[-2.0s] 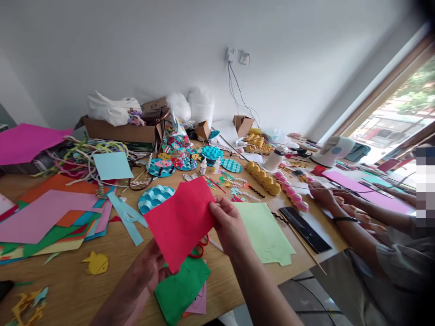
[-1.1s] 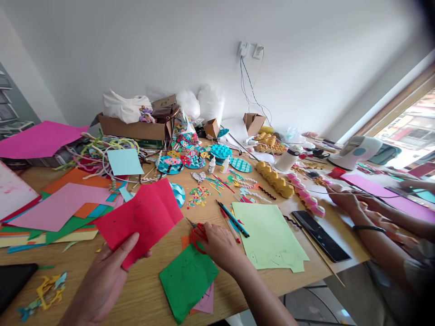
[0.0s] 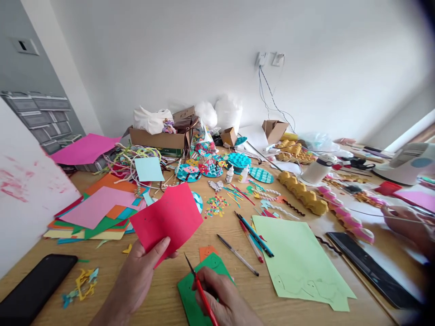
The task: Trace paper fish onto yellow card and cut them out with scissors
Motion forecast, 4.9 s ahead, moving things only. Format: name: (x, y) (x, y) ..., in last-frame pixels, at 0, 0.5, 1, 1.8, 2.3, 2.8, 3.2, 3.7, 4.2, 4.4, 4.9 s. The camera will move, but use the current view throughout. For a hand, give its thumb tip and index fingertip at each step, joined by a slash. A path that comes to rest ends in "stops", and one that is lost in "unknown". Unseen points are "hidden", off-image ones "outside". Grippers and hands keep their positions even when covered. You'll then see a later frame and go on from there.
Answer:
red paper sheet: (167, 222) (161, 221) (172, 232) (166, 230) (144, 220) (148, 224) (148, 226) (153, 229) (157, 231) (159, 233) (162, 235)
red-handled scissors: (200, 288) (203, 278) (223, 236) (207, 232) (185, 279) (177, 272) (176, 271) (180, 268) (181, 269) (182, 268) (184, 265)
left hand: (172, 237)/(167, 232) (168, 241)/(159, 232) (172, 255)/(165, 251) (177, 240)/(172, 257) (166, 226)/(161, 240) (163, 233)/(162, 240) (162, 234)/(159, 235) (166, 241)/(160, 237) (167, 248)/(163, 241) (169, 249)/(164, 243) (174, 252)/(167, 248)
right hand: (192, 288)/(203, 299) (196, 281)/(200, 293) (207, 241)/(209, 239) (191, 234)/(197, 229) (177, 272)/(187, 285) (169, 267)/(176, 280) (168, 263)/(176, 279) (170, 264)/(176, 282) (174, 262)/(179, 282) (172, 260)/(178, 281) (176, 256)/(177, 281)

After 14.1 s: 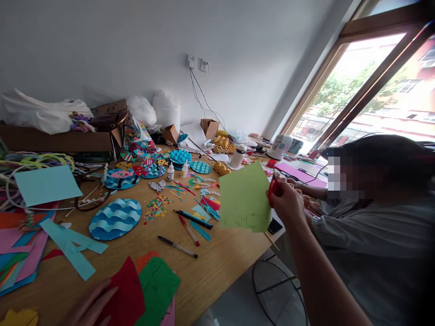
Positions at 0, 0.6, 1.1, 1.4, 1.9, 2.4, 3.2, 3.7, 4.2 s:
red-handled scissors: (273, 187) (294, 191) (208, 213) (203, 221) (195, 225) (175, 256) (142, 284) (138, 282) (136, 286)
pale yellow-green card with fish outlines: (245, 198) (234, 179) (145, 218) (143, 209) (148, 213) (105, 195) (87, 197) (84, 202) (97, 211)
right hand: (269, 191)/(270, 190) (268, 187)/(276, 187) (194, 212)/(198, 214) (189, 222)/(193, 223) (179, 226)/(186, 229) (163, 255)/(169, 266) (131, 282)/(146, 288) (129, 281)/(146, 290) (123, 286)/(135, 300)

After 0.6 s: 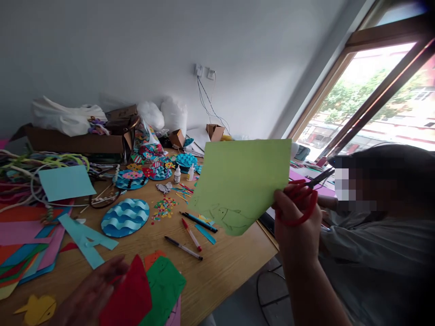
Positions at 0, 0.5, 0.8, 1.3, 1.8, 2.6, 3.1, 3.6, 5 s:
red-handled scissors: (300, 196) (216, 215) (211, 222) (202, 226) (184, 254) (152, 279) (149, 277) (148, 280) (151, 278)
pale yellow-green card with fish outlines: (241, 183) (157, 216) (155, 208) (158, 212) (122, 193) (107, 194) (105, 199) (115, 207) (126, 215)
right hand: (275, 192)/(283, 192) (203, 213)/(206, 215) (197, 222)/(200, 224) (188, 226)/(194, 229) (172, 253)/(178, 263) (143, 276)/(156, 283) (141, 275)/(157, 284) (136, 279)/(146, 293) (136, 274)/(146, 295)

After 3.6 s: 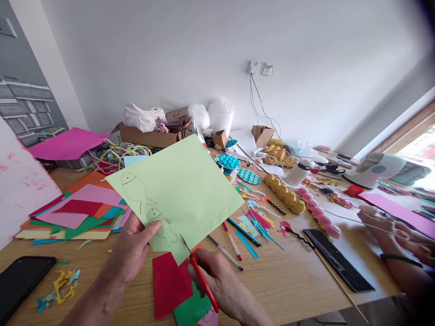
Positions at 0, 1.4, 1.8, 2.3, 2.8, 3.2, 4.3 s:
red-handled scissors: (197, 269) (200, 269) (202, 271) (202, 269) (209, 273) (208, 276) (198, 269)
pale yellow-green card with fish outlines: (177, 195) (182, 204) (182, 205) (179, 207) (179, 214) (175, 216) (174, 220)
left hand: (164, 217)/(158, 196) (174, 227)/(172, 212) (179, 233)/(178, 215) (179, 234)/(182, 218) (172, 233)/(177, 216) (170, 234)/(175, 218) (170, 242)/(175, 224)
right hand: (188, 264)/(195, 281) (188, 260)/(193, 282) (191, 260)/(197, 279) (193, 265)/(203, 279) (203, 269)/(205, 292) (202, 273)/(209, 300) (184, 261)/(188, 284)

